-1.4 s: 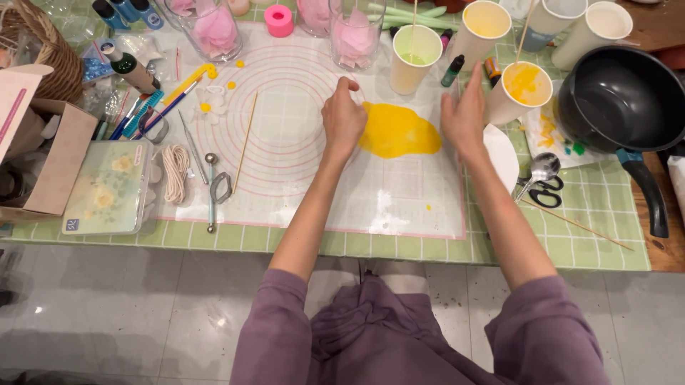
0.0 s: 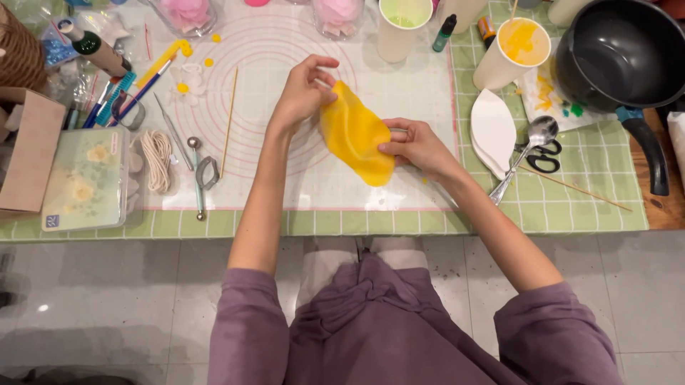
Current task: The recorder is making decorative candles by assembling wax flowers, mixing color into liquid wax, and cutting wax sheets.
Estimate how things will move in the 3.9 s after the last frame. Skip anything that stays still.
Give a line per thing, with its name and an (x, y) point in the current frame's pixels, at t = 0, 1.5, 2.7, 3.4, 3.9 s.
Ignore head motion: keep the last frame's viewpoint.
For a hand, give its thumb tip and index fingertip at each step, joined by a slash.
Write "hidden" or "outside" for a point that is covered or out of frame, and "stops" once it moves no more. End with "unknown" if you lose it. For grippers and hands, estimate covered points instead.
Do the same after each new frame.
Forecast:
yellow wax sheet: (356, 135) (362, 137) (362, 121) (360, 123) (357, 113)
black-handled scissors: (534, 153) (534, 153) (608, 157) (464, 177) (408, 195)
left hand: (332, 99)/(336, 69) (347, 111)/(343, 105) (339, 125)/(344, 112) (350, 114)/(356, 102) (350, 108)/(356, 93)
right hand: (381, 145)/(374, 126) (426, 137)/(424, 120) (627, 176)/(646, 169) (480, 177)/(450, 197) (431, 179)/(381, 220)

